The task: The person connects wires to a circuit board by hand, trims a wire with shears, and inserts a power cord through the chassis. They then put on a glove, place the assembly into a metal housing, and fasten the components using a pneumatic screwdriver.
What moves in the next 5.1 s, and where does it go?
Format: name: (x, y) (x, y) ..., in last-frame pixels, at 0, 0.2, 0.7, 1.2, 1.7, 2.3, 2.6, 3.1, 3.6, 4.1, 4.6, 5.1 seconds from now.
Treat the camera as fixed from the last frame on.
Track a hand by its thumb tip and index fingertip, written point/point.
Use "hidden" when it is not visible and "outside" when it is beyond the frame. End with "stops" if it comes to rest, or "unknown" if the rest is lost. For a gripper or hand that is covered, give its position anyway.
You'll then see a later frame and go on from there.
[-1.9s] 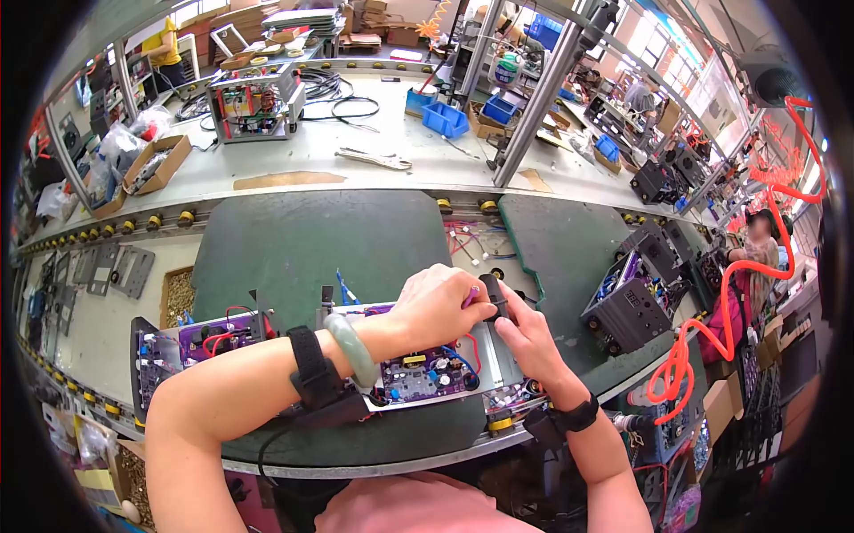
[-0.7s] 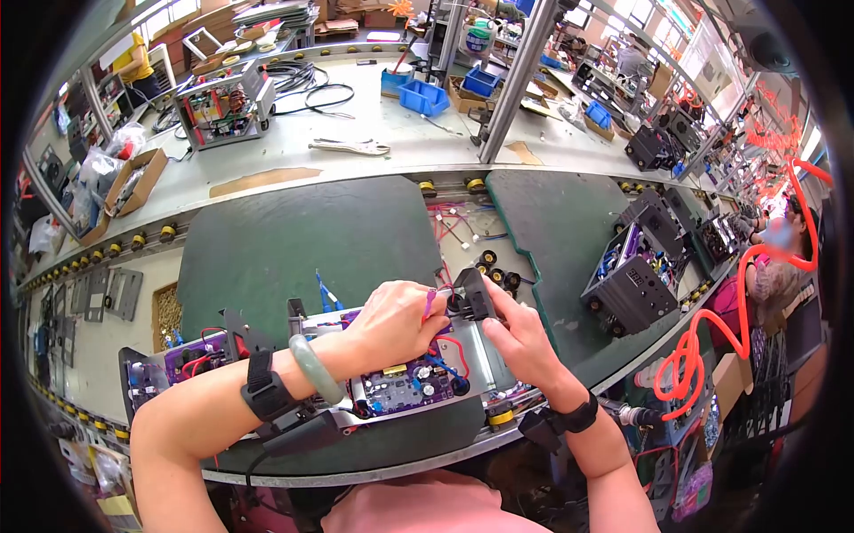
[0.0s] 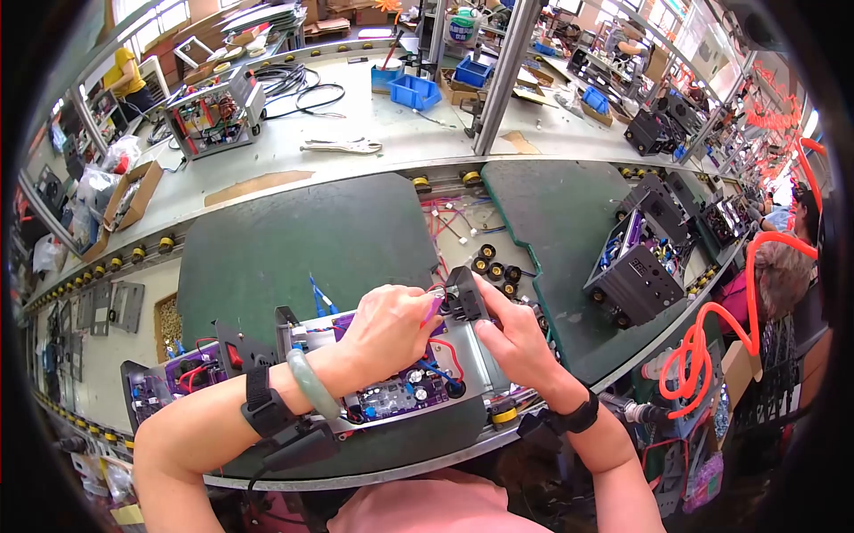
black power cord: hidden hidden hidden hidden hidden hidden hidden hidden hidden (592, 257) (514, 400) (302, 493)
black power cord: hidden hidden hidden hidden hidden hidden hidden hidden hidden (599, 259) (527, 402) (289, 518)
left hand: (438, 320)/(422, 319) (441, 318)/(428, 315) (449, 327)/(440, 313) (462, 340)/(452, 343) (436, 321)/(419, 317) (446, 321)/(431, 315) (450, 333)/(439, 318) (403, 505)/(416, 476) (410, 481)/(412, 459) (408, 476)/(411, 457) (420, 459)/(419, 442) (349, 511)/(347, 499)
right hand: (483, 324)/(475, 272) (483, 325)/(475, 273) (487, 328)/(497, 270) (476, 330)/(480, 307) (477, 320)/(475, 279) (477, 318)/(477, 278) (503, 291)/(501, 264) (572, 301)/(579, 277) (559, 282)/(556, 272) (552, 286)/(557, 271) (431, 480)/(421, 441) (309, 502)/(292, 482)

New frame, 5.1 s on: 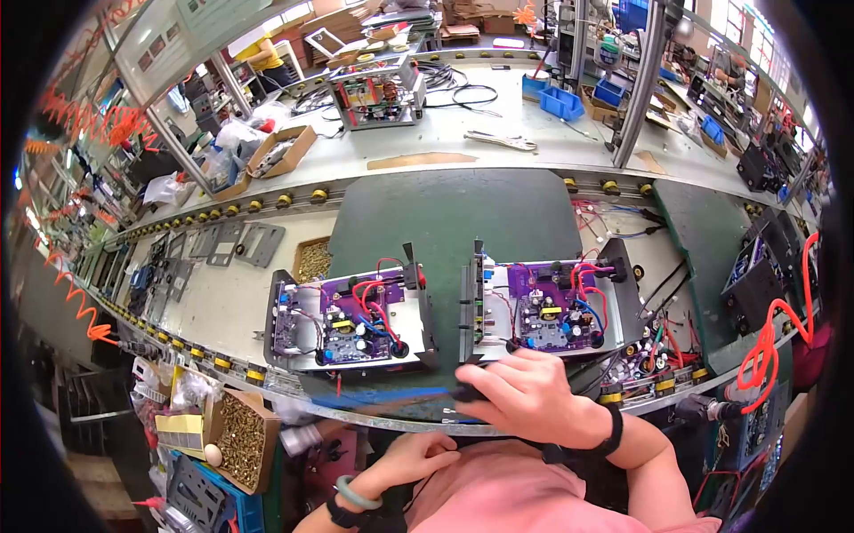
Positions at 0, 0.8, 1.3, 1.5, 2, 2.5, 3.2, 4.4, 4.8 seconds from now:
black power cord: (467, 393) (583, 359) (480, 370) (445, 323) (444, 327) (442, 323) (436, 330) (456, 328) (456, 328)
black power cord: (474, 396) (585, 362) (530, 369) stops
left hand: (459, 452)/(459, 443) (474, 389)/(473, 361) (420, 384)/(421, 368) (398, 333)/(397, 320) (400, 342)/(404, 327) (401, 337)/(403, 328) (402, 339)/(400, 337) (391, 271)/(385, 269) (379, 297)/(371, 296)
right hand: (466, 407)/(467, 378) (507, 374)/(514, 359) (456, 384)/(454, 357) (436, 335)/(437, 315) (440, 337)/(451, 324) (448, 331)/(452, 321) (444, 330)/(448, 324) (410, 267)/(401, 251) (415, 280)/(420, 253)

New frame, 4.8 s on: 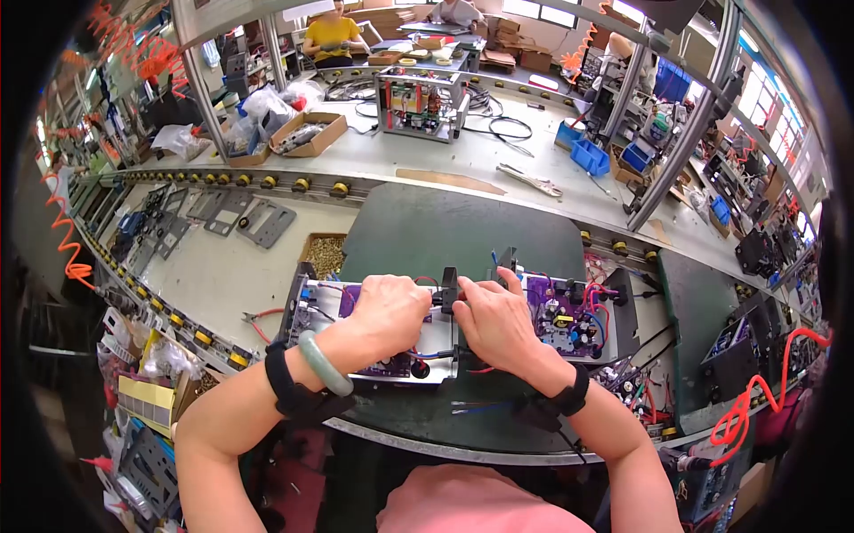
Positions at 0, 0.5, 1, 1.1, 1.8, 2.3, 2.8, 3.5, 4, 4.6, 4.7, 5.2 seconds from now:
black power cord: (527, 405) (527, 405) (527, 405) (527, 405) (527, 405) (527, 405) (527, 405) (560, 392) (657, 335) (639, 335) (639, 330) (642, 337)
left hand: (413, 314)/(404, 312) (418, 311)/(407, 315) (429, 313)/(419, 314) (436, 311)/(425, 309) (422, 311)/(417, 311) (420, 311)/(418, 307) (453, 351)/(464, 340) (536, 455)/(523, 441) (610, 400)/(633, 386) (626, 332)/(626, 328) (622, 332)/(624, 328) (615, 352)/(613, 327)
right hand: (457, 306)/(464, 280) (456, 306)/(463, 285) (457, 307)/(464, 291) (457, 302)/(463, 297) (470, 305)/(465, 287) (469, 307)/(466, 294) (520, 336)/(519, 316) (566, 399)/(568, 384) (646, 348)/(656, 327) (636, 338)/(640, 333) (637, 335)/(641, 332) (640, 342)/(648, 328)

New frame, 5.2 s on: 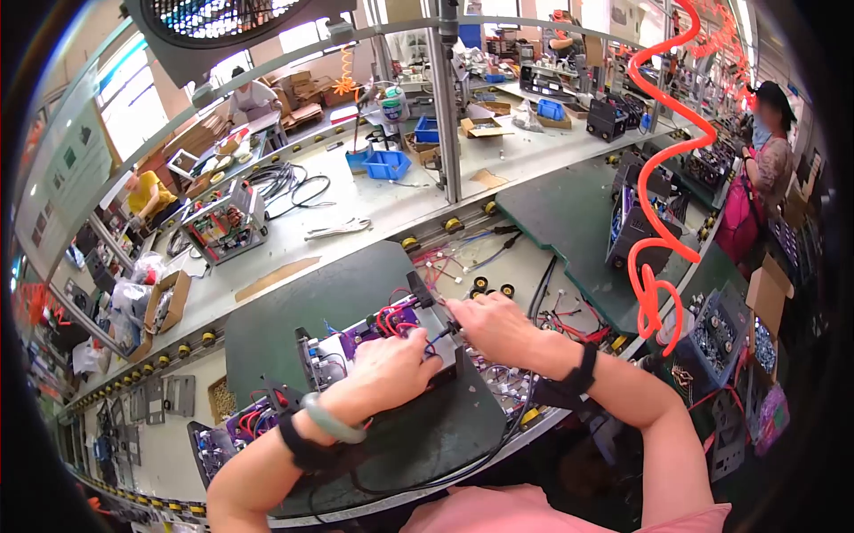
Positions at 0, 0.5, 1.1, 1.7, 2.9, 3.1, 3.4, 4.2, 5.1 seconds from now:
left hand: (430, 362)/(418, 338) (409, 295)/(413, 289) (406, 309)/(398, 312) (413, 314)/(406, 315) (407, 311)/(400, 317) (409, 312)/(400, 319) (412, 313)/(399, 321) (409, 312)/(402, 314) (409, 313)/(404, 312)
right hand: (468, 327)/(464, 310) (418, 288)/(410, 259) (423, 292)/(426, 277) (435, 305)/(428, 279) (433, 303)/(426, 279) (433, 300)/(427, 277) (419, 300)/(426, 286) (431, 303)/(427, 280) (434, 304)/(428, 279)

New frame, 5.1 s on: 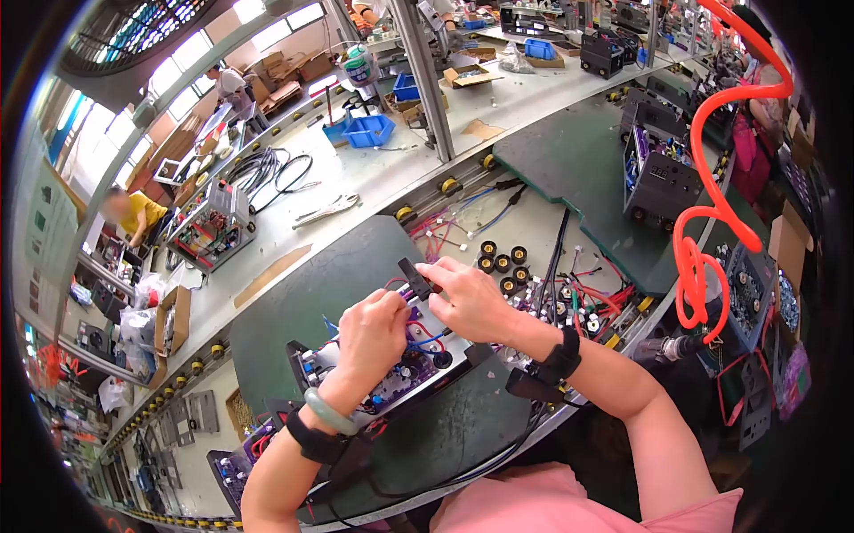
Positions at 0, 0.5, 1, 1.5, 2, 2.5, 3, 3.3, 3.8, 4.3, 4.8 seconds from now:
shears with green and orange handles: (576, 301) (576, 301) (576, 301) (575, 310) (574, 303) (504, 417) (425, 422) (408, 431) (378, 489) (324, 507) (330, 511)
left hand: (405, 311)/(399, 312) (400, 312)/(394, 313) (406, 314)/(397, 310) (425, 482)/(427, 484) (447, 496)/(453, 484) (383, 460)/(385, 455) (366, 422)/(371, 426) (379, 429)/(378, 428) (336, 519)/(343, 519) (299, 510)/(292, 504) (308, 508)/(300, 498)
right hand: (433, 297)/(423, 266) (433, 297)/(422, 267) (441, 268)/(429, 269) (572, 319)/(591, 304) (584, 316)/(576, 311) (518, 438)/(500, 390) (459, 430)/(441, 407) (427, 438)/(421, 423) (402, 487)/(386, 470) (339, 516)/(343, 497) (344, 515)/(352, 502)

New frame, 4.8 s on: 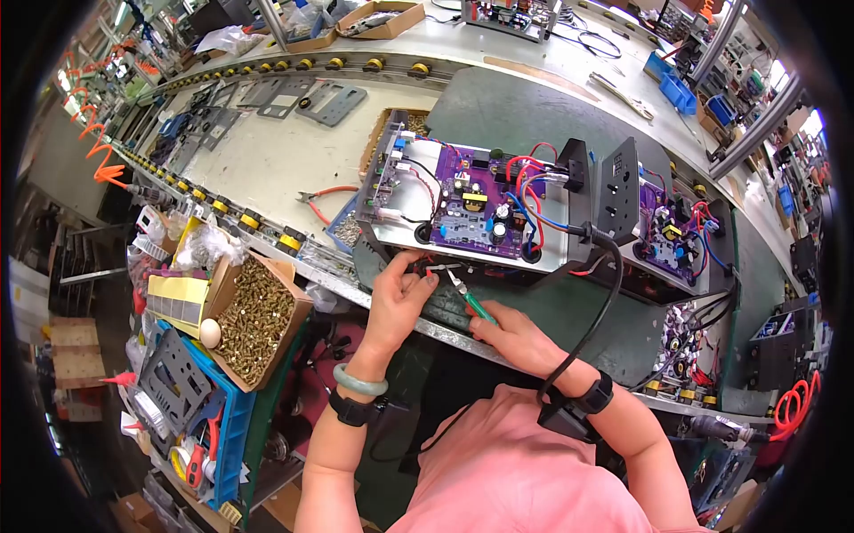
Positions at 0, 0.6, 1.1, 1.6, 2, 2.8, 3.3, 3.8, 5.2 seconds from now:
open metal chassis with purple circuit board: (667, 236) (667, 236) (667, 236) (667, 236) (667, 236) (667, 236) (669, 244) (552, 172) (582, 177)
open metal chassis with purple circuit board: (486, 201) (486, 201) (486, 201) (486, 201) (486, 201) (486, 201) (510, 202) (287, 153) (400, 142)
green conveyor pallet: (574, 207) (574, 207) (574, 207) (574, 207) (574, 207) (574, 207) (575, 210) (480, 171) (598, 178)
shears with green and orange handles: (472, 302) (461, 313) (465, 316) (521, 323) (674, 349) hidden hidden (714, 344) (714, 344)
grey work glove with green cuff: hidden hidden hidden hidden hidden hidden hidden (633, 310) (697, 301)
left hand: (437, 276)/(434, 257) (450, 304)/(453, 288) (449, 285)/(457, 294) (438, 308)/(440, 318) (359, 307)/(364, 314) (354, 246)/(343, 219) (393, 155)/(386, 140) (273, 99)/(270, 105) (279, 110)/(259, 91)
right hand: (474, 320)/(474, 312) (477, 315)/(447, 336) (476, 314)/(446, 332) (529, 326)/(511, 342) (690, 342)/(658, 346) (733, 293)/(716, 279) (687, 312)/(678, 299) (547, 267)/(603, 217) (702, 312)/(711, 298)

